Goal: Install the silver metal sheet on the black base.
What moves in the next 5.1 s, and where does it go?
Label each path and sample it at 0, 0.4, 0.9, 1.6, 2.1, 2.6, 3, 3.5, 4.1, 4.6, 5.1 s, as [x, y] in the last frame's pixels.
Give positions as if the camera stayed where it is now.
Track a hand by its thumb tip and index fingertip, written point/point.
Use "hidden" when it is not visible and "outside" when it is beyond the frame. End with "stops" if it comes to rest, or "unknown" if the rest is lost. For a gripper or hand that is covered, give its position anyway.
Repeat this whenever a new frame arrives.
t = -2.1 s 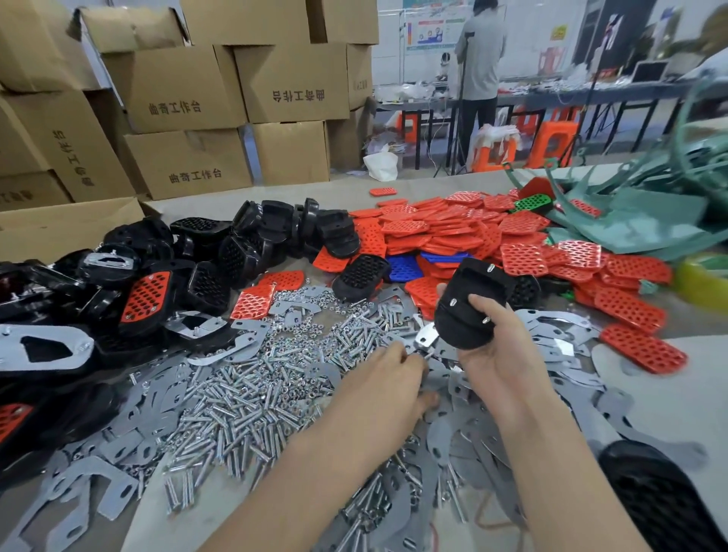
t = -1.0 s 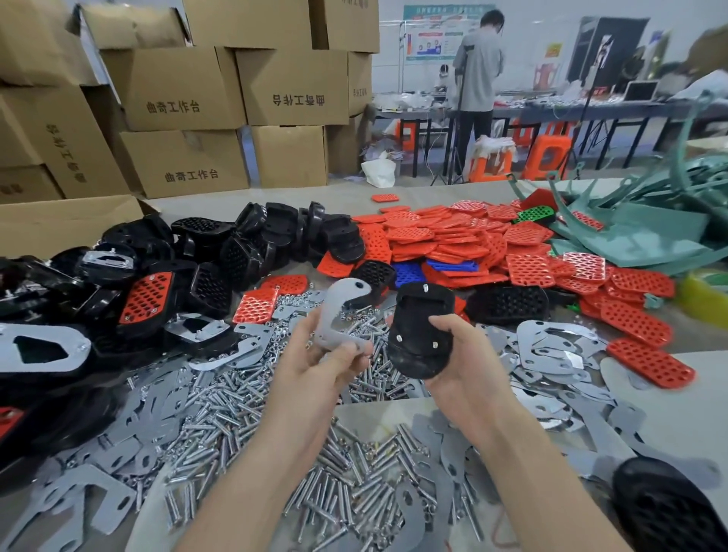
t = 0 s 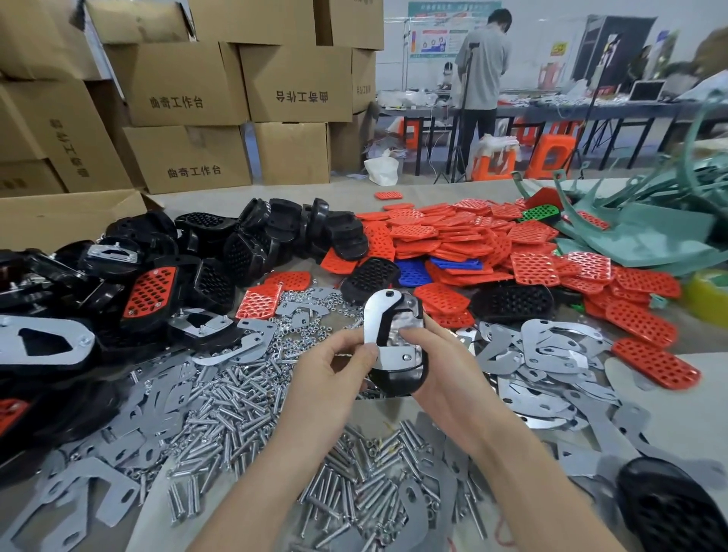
black plastic base: [399, 344] [396, 346] [396, 345] [398, 350] [397, 355] [395, 355] [397, 356] [395, 357] [396, 360] [388, 355] [393, 346]
L-shaped silver metal sheet: [375, 330] [376, 331] [376, 334] [379, 341] [378, 345] [376, 344] [377, 346] [378, 348] [377, 353] [371, 345] [373, 334]
left hand: [374, 344]/[384, 336] [363, 344]/[375, 330] [367, 344]/[374, 336] [371, 339]/[375, 354] [375, 344]/[374, 363] [374, 342]/[372, 363] [376, 346]/[371, 366] [378, 337]/[382, 365] [375, 340]/[365, 370] [365, 332]/[363, 362] [340, 323]/[346, 335]
right hand: [395, 331]/[378, 309] [389, 335]/[373, 313] [390, 334]/[376, 313] [389, 321]/[377, 324] [386, 327]/[377, 332] [386, 325]/[374, 327] [388, 319]/[376, 323] [388, 320]/[376, 326] [392, 324]/[373, 326] [380, 349]/[366, 335] [388, 351]/[366, 325]

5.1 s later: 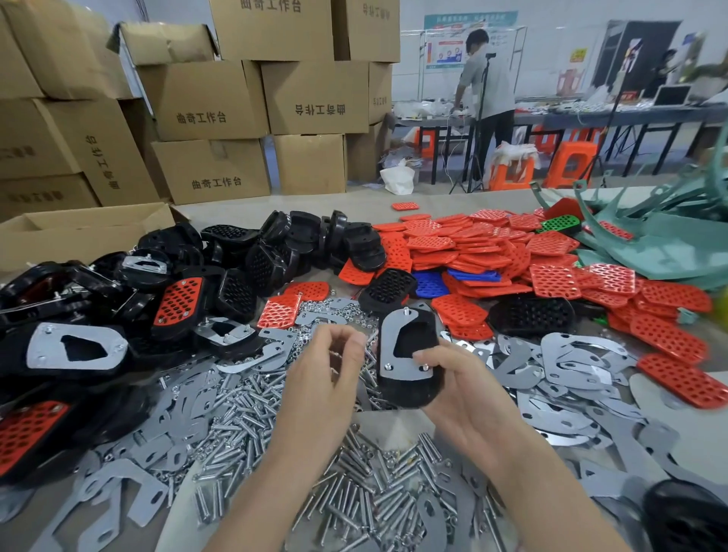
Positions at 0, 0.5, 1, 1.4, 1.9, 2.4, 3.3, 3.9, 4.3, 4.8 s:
black plastic base: [411, 357] [429, 351] [430, 351] [430, 351] [412, 359] [404, 363] [396, 369] [401, 365] [398, 369] [388, 380]
L-shaped silver metal sheet: [391, 346] [413, 338] [414, 338] [414, 338] [395, 346] [385, 353] [382, 386] [383, 354] [379, 355] [368, 374]
curved silver metal sheet: [363, 394] [363, 394] [355, 387] [340, 312] [363, 335] [365, 324] [398, 349] [364, 351] [381, 363] [383, 384]
left hand: [360, 334]/[365, 346] [343, 370]/[351, 356] [342, 365]/[341, 368] [341, 342]/[342, 321] [351, 331]/[369, 334] [376, 346]/[364, 319] [396, 343]/[396, 327] [373, 332]/[371, 331] [369, 343]/[389, 341] [368, 365]/[392, 372]
right hand: [406, 363]/[385, 337] [423, 354]/[412, 326] [426, 354]/[415, 328] [430, 350]/[411, 325] [424, 334]/[395, 326] [417, 336]/[388, 332] [401, 340]/[382, 337] [418, 337]/[383, 332] [411, 335]/[378, 338] [391, 347]/[367, 350]

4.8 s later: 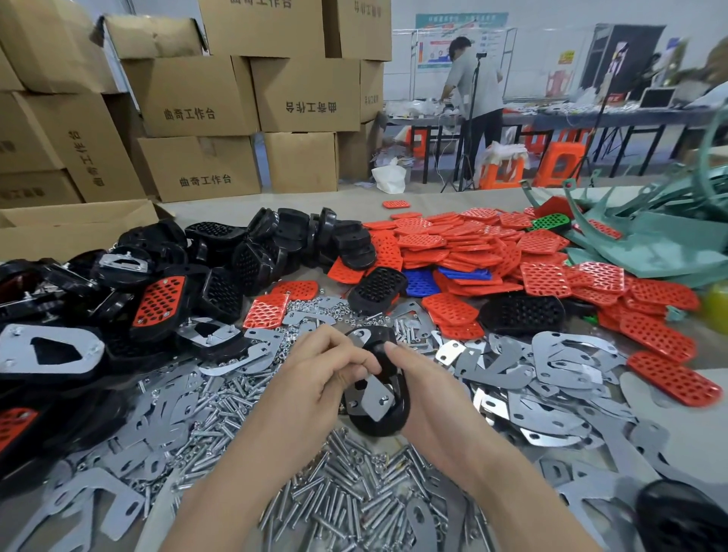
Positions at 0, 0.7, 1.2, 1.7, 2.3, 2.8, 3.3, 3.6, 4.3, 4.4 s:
black plastic base: [378, 381] [374, 385] [369, 389] [394, 362] [412, 354] [407, 355] [390, 365] [379, 372] [364, 383] [364, 384]
curved silver metal sheet: [371, 387] [375, 372] [372, 376] [397, 349] [417, 342] [411, 344] [392, 354] [383, 363] [364, 374] [364, 376]
left hand: [357, 366]/[382, 373] [358, 346]/[356, 332] [354, 341]/[366, 322] [295, 332]/[305, 321] [353, 377]/[355, 367] [351, 368]/[353, 371] [339, 352]/[345, 349] [349, 343]/[350, 339] [350, 336]/[341, 339] [351, 337]/[339, 342]
right hand: [381, 347]/[356, 351] [374, 342]/[348, 344] [361, 357]/[342, 346] [395, 339]/[378, 328] [413, 333]/[401, 324] [406, 334]/[396, 325] [387, 342]/[374, 334] [374, 346]/[358, 335] [355, 359]/[337, 339] [355, 360]/[337, 339]

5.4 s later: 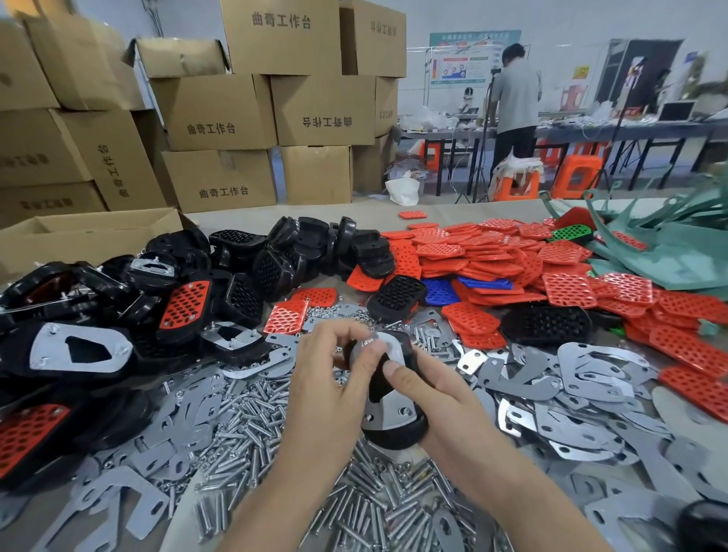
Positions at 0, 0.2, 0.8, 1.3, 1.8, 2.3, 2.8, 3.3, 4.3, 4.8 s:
black plastic base: [391, 389] [398, 384] [395, 388] [397, 389] [399, 385] [399, 385] [407, 366] [402, 356] [403, 355] [415, 360]
curved silver metal sheet: [390, 380] [398, 374] [394, 379] [397, 380] [399, 375] [397, 377] [392, 365] hidden hidden [399, 354]
small silver nut: [371, 340] [381, 336] [377, 341] [380, 343] [381, 339] [375, 343] [377, 343] [376, 338] [380, 342] [423, 327]
left hand: [378, 342]/[372, 331] [381, 350]/[389, 323] [381, 360]/[393, 332] [382, 353]/[396, 338] [391, 356]/[395, 332] [381, 343]/[376, 337] [376, 350]/[376, 348] [377, 335]/[392, 353] [373, 337]/[390, 359] [377, 342]/[380, 360]
right hand: [383, 359]/[362, 339] [391, 354]/[371, 341] [385, 357]/[367, 342] [391, 363]/[371, 342] [393, 359]/[373, 343] [391, 362]/[372, 345] [390, 364]/[376, 349] [394, 369]/[389, 320] [396, 370]/[389, 315] [402, 356]/[389, 345]

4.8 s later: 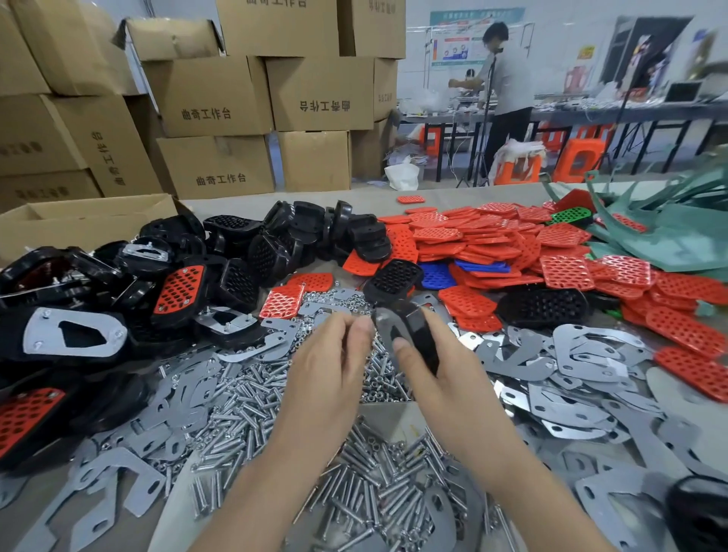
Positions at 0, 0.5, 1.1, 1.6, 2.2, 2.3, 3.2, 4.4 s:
black plastic base: [408, 341] [446, 342] [443, 345] [437, 348] [439, 348] [439, 349] [435, 347] [418, 347]
curved silver metal sheet: [392, 336] [449, 329] [445, 333] [440, 336] [441, 335] [442, 336] [436, 334] [418, 333]
small silver nut: [417, 309] [451, 298] [444, 301] [439, 306] [442, 304] [442, 305] [437, 304] [414, 301]
left hand: [370, 323]/[373, 342] [380, 367]/[373, 356] [378, 344]/[379, 326] [364, 338]/[353, 347] [344, 344]/[343, 347] [361, 355]/[363, 357] [370, 355]/[368, 356] [403, 361]/[404, 355]
right hand: [395, 337]/[382, 326] [451, 321]/[434, 311] [445, 326]/[428, 315] [439, 330]/[421, 322] [441, 327]/[423, 318] [441, 327]/[423, 319] [435, 342]/[415, 327] [409, 349]/[398, 325]

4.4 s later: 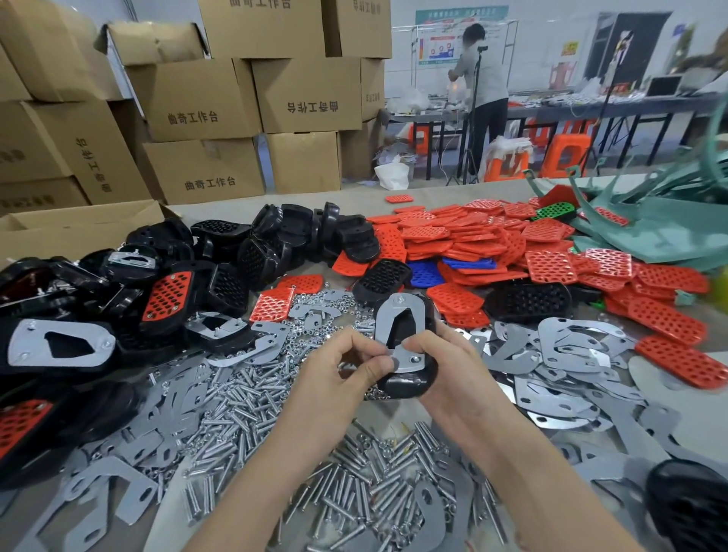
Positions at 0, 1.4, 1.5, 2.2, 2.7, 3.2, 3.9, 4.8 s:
black plastic base: [405, 345] [422, 334] stops
curved silver metal sheet: [405, 331] [424, 320] [423, 322] [421, 325] [422, 322] [426, 322] [424, 324] [419, 324]
small silver nut: [400, 299] [424, 287] [421, 289] [419, 292] [423, 287] [428, 288] [424, 291] [418, 289]
small silver nut: [390, 356] [399, 344] [397, 345] [396, 351] [397, 346] [400, 344] hidden [394, 351]
left hand: [391, 359]/[392, 353] [399, 360]/[405, 328] [401, 354]/[414, 340] [411, 358]/[419, 342] [410, 357]/[413, 338] [414, 365]/[417, 337] [417, 367]/[428, 348] [395, 346]/[395, 336]
right hand: [397, 347]/[385, 323] [416, 324]/[401, 304] [414, 326]/[400, 305] [413, 328]/[400, 307] [415, 325]/[402, 303] [418, 327]/[405, 306] [414, 329]/[402, 310] [407, 328]/[400, 304]

